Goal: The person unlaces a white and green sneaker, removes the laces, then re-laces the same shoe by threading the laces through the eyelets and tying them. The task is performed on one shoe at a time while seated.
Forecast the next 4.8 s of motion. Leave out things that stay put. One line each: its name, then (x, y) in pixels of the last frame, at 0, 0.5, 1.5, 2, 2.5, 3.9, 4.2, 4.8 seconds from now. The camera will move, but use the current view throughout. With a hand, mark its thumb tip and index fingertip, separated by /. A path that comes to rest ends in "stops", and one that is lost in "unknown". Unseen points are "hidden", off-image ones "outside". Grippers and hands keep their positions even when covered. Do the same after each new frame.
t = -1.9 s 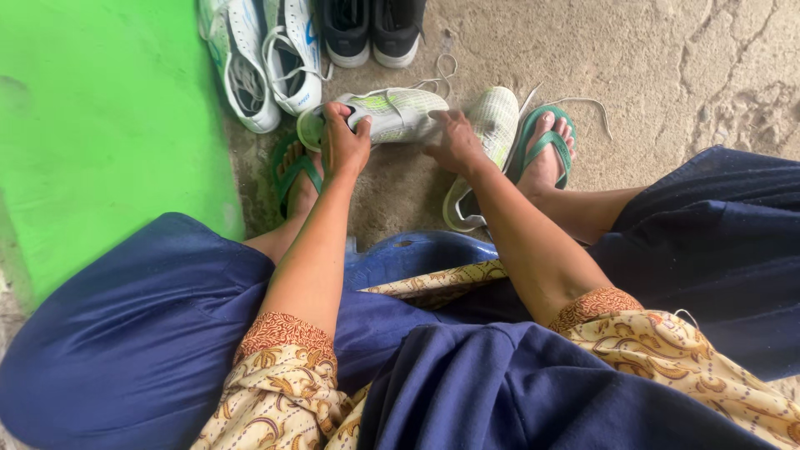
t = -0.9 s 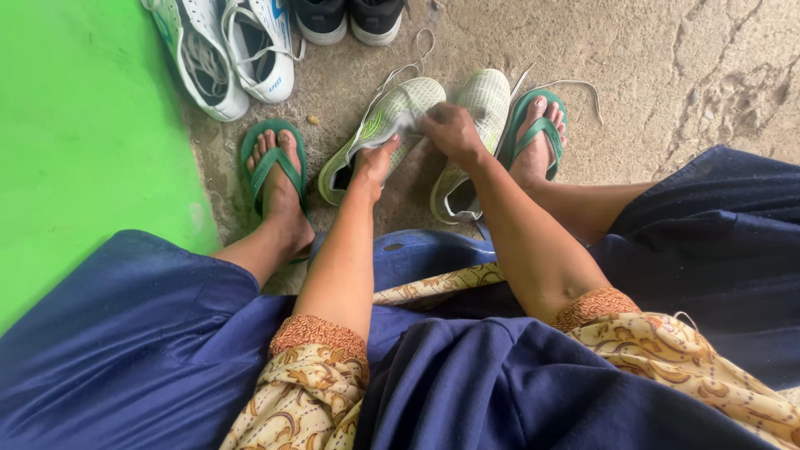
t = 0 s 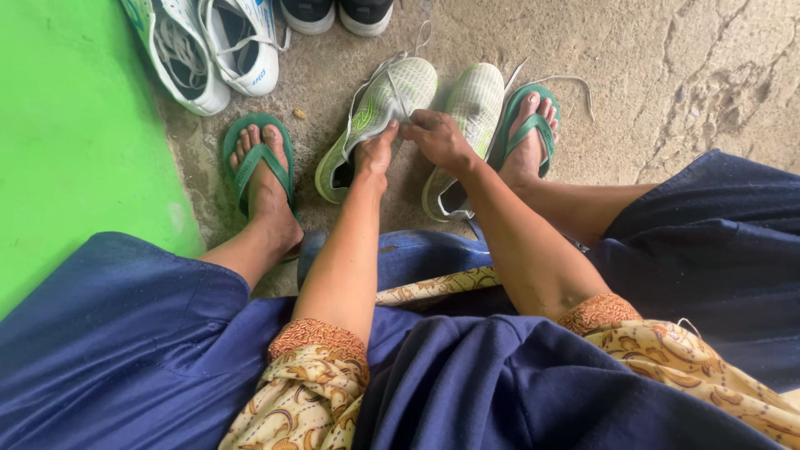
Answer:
white and green knit sneaker: (376, 120) (381, 111) (368, 109) (367, 106) (366, 109) (370, 100) (351, 100) (355, 101)
white shoelace: (395, 90) (397, 86) (386, 86) (382, 88) (383, 86) (387, 109) (393, 95) (394, 92)
left hand: (394, 122)/(389, 118) (397, 114)/(390, 113) (384, 108)/(386, 112) (385, 107)/(385, 115) (385, 109)/(389, 111) (379, 104)/(376, 101) (363, 108)/(354, 107) (363, 108)/(367, 103)
right hand: (406, 130)/(408, 133) (403, 125)/(415, 129) (392, 120)/(394, 126) (394, 121)/(397, 126) (402, 115)/(404, 125) (391, 117)/(397, 117) (413, 87)/(417, 80) (383, 112)/(383, 117)

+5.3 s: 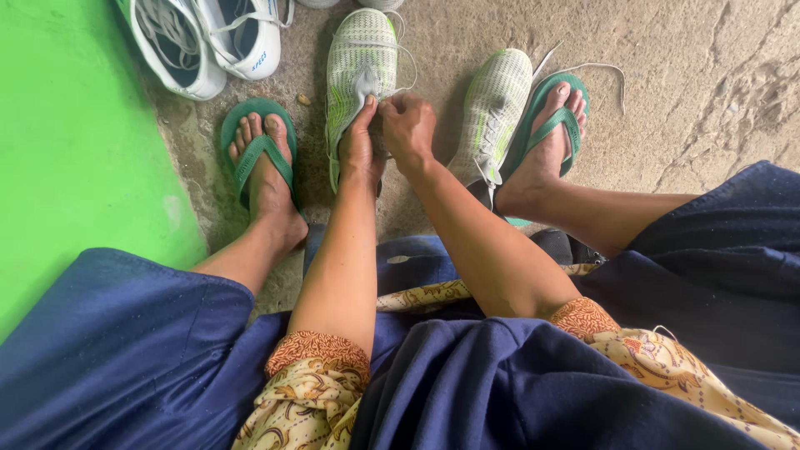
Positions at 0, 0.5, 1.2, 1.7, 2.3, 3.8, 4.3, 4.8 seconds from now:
white shoelace: (400, 85) (400, 75) (380, 71) (382, 86) (384, 93) (373, 89) (373, 90) (372, 82)
left hand: (369, 101)/(380, 94) (367, 98)/(378, 95) (368, 103)/(365, 101) (367, 99)/(362, 109) (366, 96)/(358, 92) (370, 97)/(370, 97) (368, 96)/(367, 93) (371, 94)/(370, 89)
right hand: (384, 103)/(387, 104) (382, 99)/(386, 99) (378, 85)/(386, 92) (384, 90)/(389, 96) (383, 103)/(386, 97) (383, 100)/(393, 105) (380, 103)/(387, 95) (381, 85)/(390, 94)

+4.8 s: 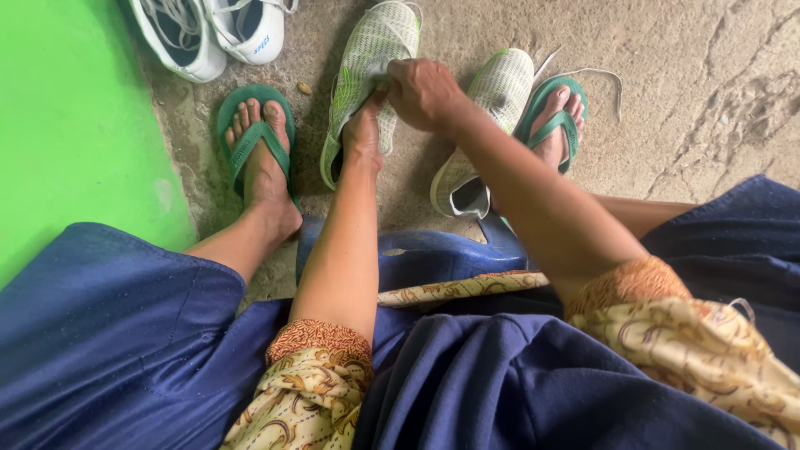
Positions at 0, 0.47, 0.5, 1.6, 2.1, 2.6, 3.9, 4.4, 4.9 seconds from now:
white and green knit sneaker: (368, 80) (367, 80) (366, 83) (365, 93) (358, 86) (351, 99) (375, 98) (381, 110) (375, 104)
white shoelace: (385, 77) (381, 72) (381, 76) (369, 100) (417, 130) (432, 104) (456, 65) (448, 64) (445, 65)
left hand: (383, 89)/(380, 85) (386, 89)/(377, 84) (386, 88)/(376, 83) (409, 104)/(390, 91) (368, 97)/(356, 110) (360, 84)/(345, 91) (359, 143)/(340, 94) (368, 144)/(374, 96) (363, 144)/(374, 98)
right hand: (393, 81)/(402, 91) (403, 72)/(407, 77) (404, 69)/(407, 74) outside outside outside (417, 98)/(410, 97) (399, 110)/(406, 107) (390, 102)/(395, 106)

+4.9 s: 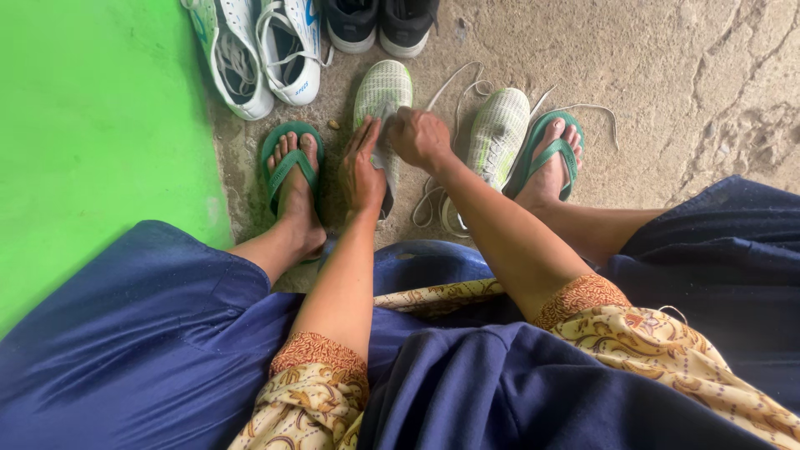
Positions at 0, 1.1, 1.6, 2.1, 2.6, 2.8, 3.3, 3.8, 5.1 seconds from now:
white and green knit sneaker: (379, 125) (385, 131) (382, 137) (386, 140) (383, 133) (383, 136) (379, 118) (385, 140) (371, 141)
white shoelace: (442, 93) (429, 186) (417, 173) (419, 145) (412, 170) (397, 144) (430, 176) (416, 188) (416, 188)
left hand: (368, 161)/(377, 119) (376, 162)/(373, 127) (374, 160)/(382, 129) (375, 167)/(386, 133) (380, 159)/(380, 129) (377, 156)/(380, 130) (366, 152)/(368, 115) (359, 162)/(353, 132) (391, 158)/(386, 149)
right hand: (394, 125)/(399, 129) (391, 141)/(404, 131) (410, 103)/(411, 108) (439, 139)/(462, 145) (393, 136)/(398, 146) (395, 113)/(408, 123) (457, 127)/(481, 130) (412, 130)/(413, 130) (395, 132)/(398, 136)

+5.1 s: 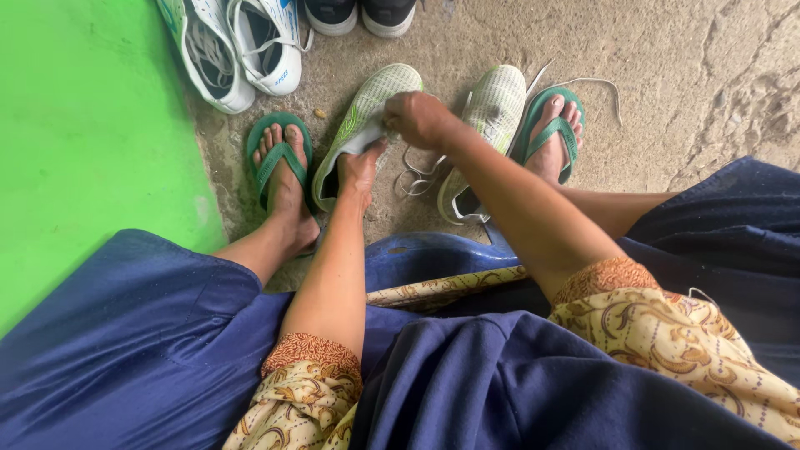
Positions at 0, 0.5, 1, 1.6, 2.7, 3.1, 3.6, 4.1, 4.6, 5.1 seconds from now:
right hand: (388, 118)/(392, 122) (388, 116)/(391, 118) (390, 132)/(397, 128) (398, 124)/(400, 135) (395, 126)/(390, 120) (391, 129)/(387, 126) (387, 139)/(392, 135) (391, 136)/(393, 133) (390, 132)/(393, 134) (394, 122)/(389, 120)

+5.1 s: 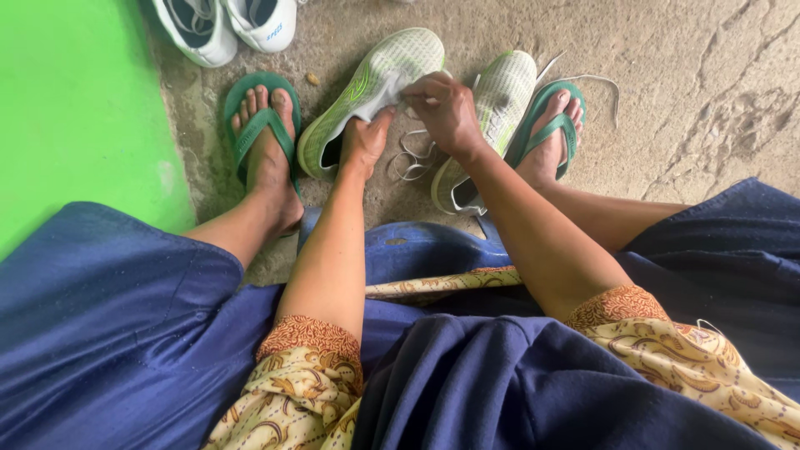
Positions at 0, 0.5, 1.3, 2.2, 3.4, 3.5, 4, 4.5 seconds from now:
white and green knit sneaker: (369, 96) (371, 89) (370, 96) (366, 97) (365, 70) (368, 74) (375, 165) (375, 165)
white shoelace: (412, 154) (412, 154) (412, 154) (412, 154) (429, 94) (429, 97) (479, 220) (467, 244)
left hand: (393, 108)/(390, 99) (396, 110)/(396, 107) (393, 114)/(391, 108) (396, 116)/(387, 107) (359, 72)/(378, 78) (365, 70)/(379, 72) (445, 161)/(405, 69) (435, 124)/(439, 114)
right hand: (413, 93)/(407, 90) (414, 88)/(406, 88) (411, 96)/(404, 91) (409, 96)/(407, 101) (423, 161)/(417, 143) (433, 168)/(427, 157) (446, 122)/(450, 110) (410, 201)/(421, 90)

